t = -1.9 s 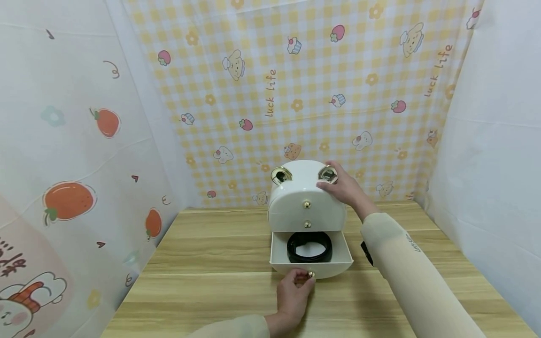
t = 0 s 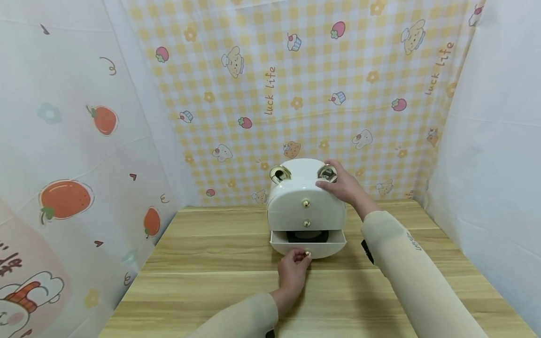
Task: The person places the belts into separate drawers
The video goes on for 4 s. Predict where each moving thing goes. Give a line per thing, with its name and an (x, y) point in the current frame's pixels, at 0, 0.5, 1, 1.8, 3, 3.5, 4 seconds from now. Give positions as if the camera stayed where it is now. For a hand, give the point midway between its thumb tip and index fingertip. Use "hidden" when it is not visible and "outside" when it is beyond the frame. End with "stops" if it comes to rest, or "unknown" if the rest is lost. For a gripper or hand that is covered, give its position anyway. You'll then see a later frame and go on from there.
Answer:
left hand: (306, 258) (307, 253) (306, 250) (306, 250) (305, 243) stops

